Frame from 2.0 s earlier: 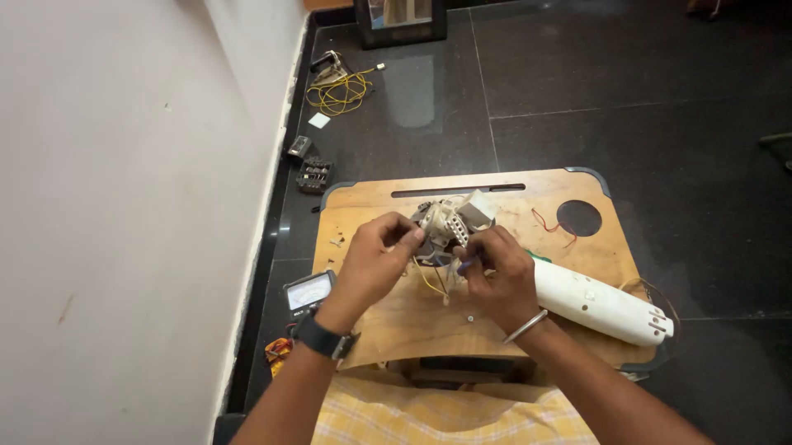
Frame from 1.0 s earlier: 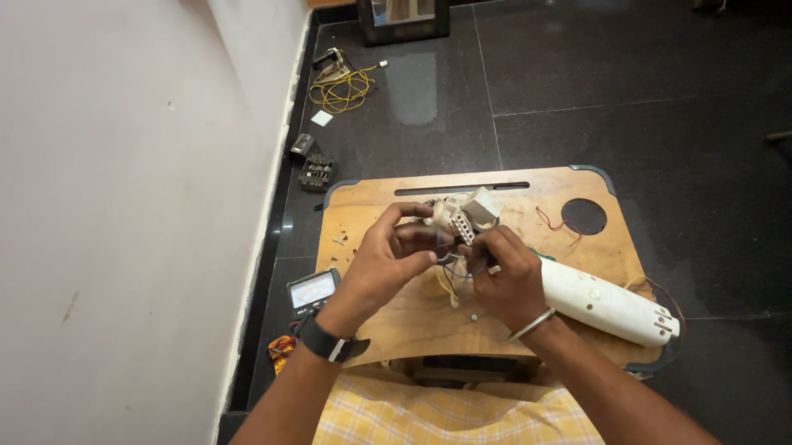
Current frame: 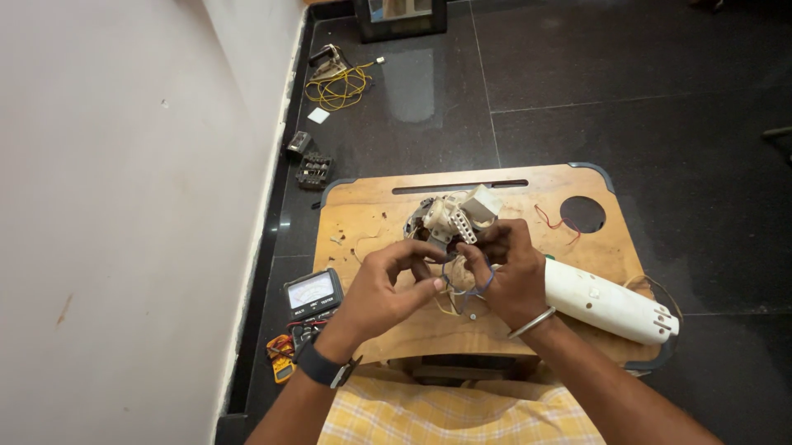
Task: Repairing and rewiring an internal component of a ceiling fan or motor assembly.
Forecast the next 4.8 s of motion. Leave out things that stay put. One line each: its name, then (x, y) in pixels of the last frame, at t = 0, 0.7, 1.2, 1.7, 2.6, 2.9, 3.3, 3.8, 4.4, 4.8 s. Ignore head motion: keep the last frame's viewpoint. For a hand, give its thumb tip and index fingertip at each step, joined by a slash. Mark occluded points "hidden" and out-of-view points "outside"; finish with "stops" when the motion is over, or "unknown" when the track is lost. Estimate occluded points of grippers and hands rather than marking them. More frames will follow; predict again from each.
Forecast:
left hand: (440, 286)/(442, 260) (434, 293)/(428, 277) (422, 297)/(431, 274) (392, 269)/(389, 271) (458, 262)/(475, 240) (458, 256)/(448, 257) (427, 233)/(420, 235) (442, 238)/(436, 238) (486, 280)/(455, 269) (461, 258)/(450, 251)
right hand: (463, 245)/(491, 233) (465, 244)/(485, 249) (462, 248)/(484, 252) (465, 248)/(473, 238) (469, 252)/(476, 230) (465, 258)/(470, 229) (485, 265)/(471, 228) (468, 255)/(471, 229) (470, 254)/(466, 243) (473, 249)/(468, 239)

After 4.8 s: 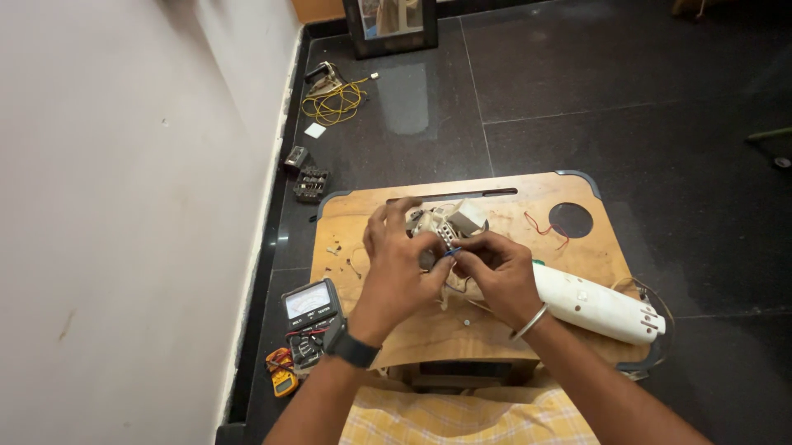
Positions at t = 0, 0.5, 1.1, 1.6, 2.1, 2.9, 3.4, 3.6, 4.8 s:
yellow-handled screwdriver: (480, 307) (480, 307) (480, 307) (474, 324) (425, 299) (514, 327) hidden hidden (490, 317)
left hand: (448, 263)/(437, 256) (441, 273)/(434, 266) (440, 278)/(431, 271) (429, 276)/(425, 266) (438, 278)/(424, 271) (436, 266)/(428, 262) (447, 269)/(434, 267) (447, 274)/(443, 268) (445, 260)/(430, 241)
right hand: (461, 255)/(456, 246) (472, 251)/(463, 235) (523, 329)/(524, 330) (485, 340)/(468, 324) (434, 310)/(425, 303) (540, 342)/(540, 334) (454, 274)/(458, 260) (444, 261)/(451, 256) (465, 239)/(457, 229)

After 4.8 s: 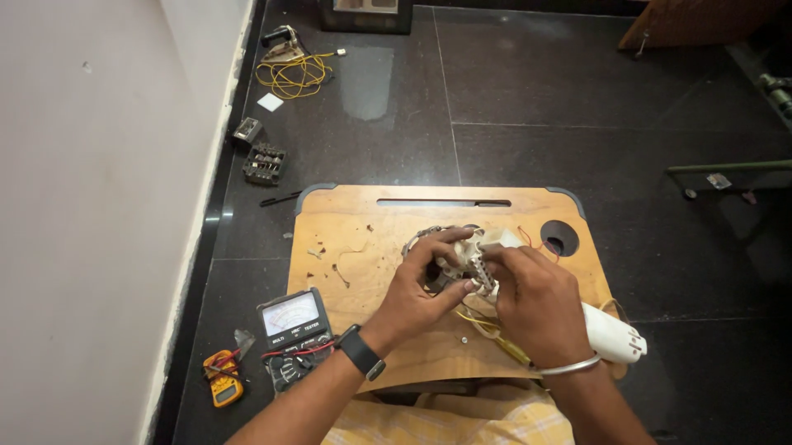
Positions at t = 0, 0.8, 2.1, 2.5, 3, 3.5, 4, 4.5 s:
left hand: (471, 287)/(456, 265) (468, 286)/(456, 262) (479, 290)/(460, 250) (494, 298)/(465, 250) (498, 294)/(467, 243) (483, 290)/(461, 242) stops
right hand: (496, 267)/(486, 255) (488, 275)/(481, 254) (490, 265)/(510, 258) (489, 268)/(506, 255) (508, 285)/(514, 273) (473, 300)/(472, 279) (511, 276)/(512, 260) (487, 266)/(487, 254)

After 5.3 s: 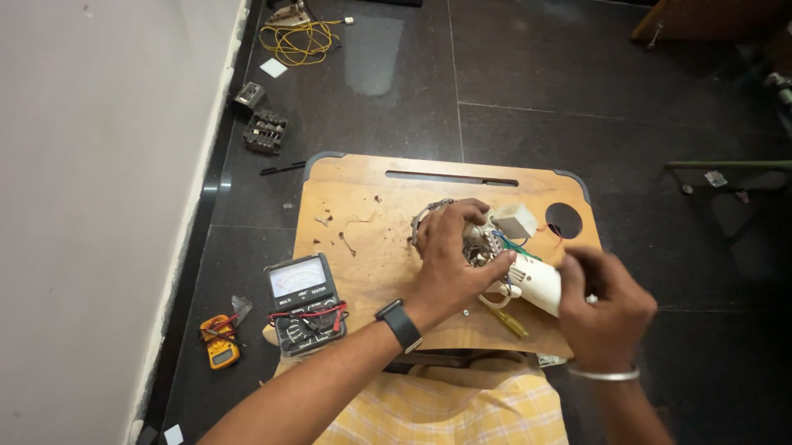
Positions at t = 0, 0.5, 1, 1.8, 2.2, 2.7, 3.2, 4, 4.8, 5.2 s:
yellow-handled screwdriver: (506, 320) (511, 317) (585, 259) (451, 283) (451, 284) (449, 277) (445, 265) (445, 278) (442, 271) (443, 268)
right hand: (568, 254)/(568, 246) (515, 333)/(527, 319) (577, 267)/(590, 248) (453, 291)/(453, 281) (447, 293)/(447, 278) (452, 292)/(445, 275) (439, 275)/(414, 247) (448, 305)/(423, 262) (439, 288)/(418, 255) (440, 291)/(425, 260)

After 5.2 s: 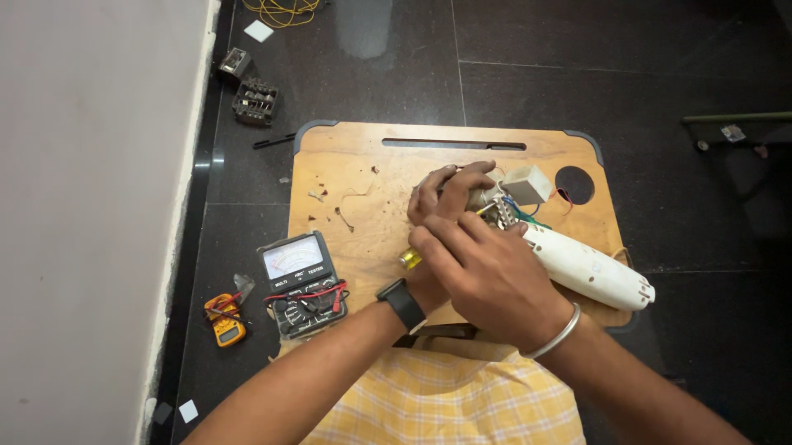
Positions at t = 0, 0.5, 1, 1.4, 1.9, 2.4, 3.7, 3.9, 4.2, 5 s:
right hand: (438, 263)/(420, 230) (434, 270)/(425, 248) (441, 263)/(414, 229) (429, 265)/(421, 241) (434, 263)/(417, 232) (434, 250)/(429, 233) (435, 271)/(416, 243) (429, 261)/(425, 242) (432, 261)/(417, 238) (419, 277)/(409, 240)

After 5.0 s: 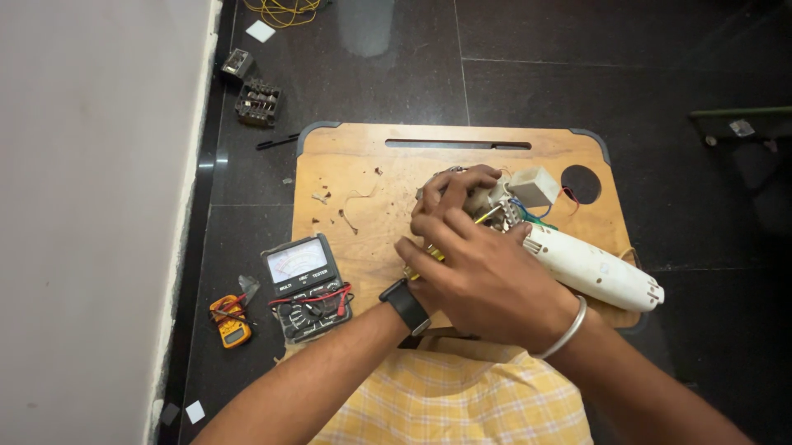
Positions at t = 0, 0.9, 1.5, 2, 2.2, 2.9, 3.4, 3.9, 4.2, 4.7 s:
yellow-handled screwdriver: (438, 251) (440, 241) (438, 239) (438, 240) (440, 244) (571, 192) (569, 200) (569, 197) (564, 197) (560, 200)
left hand: (530, 241)/(492, 183) (528, 239)/(494, 187) (527, 239)/(490, 182) (527, 236)/(493, 183) (527, 236)/(493, 184) (529, 240)/(491, 169) (483, 254)/(484, 231) (478, 256)/(468, 243) (464, 214)/(457, 224) (476, 236)/(485, 236)
right hand: (418, 283)/(407, 245) (428, 240)/(443, 248) (435, 265)/(412, 228) (431, 244)/(422, 225) (426, 244)/(422, 226) (549, 184)/(539, 167) (546, 195)/(532, 173) (550, 192)/(535, 173) (547, 194)/(530, 173) (542, 197)/(528, 175)

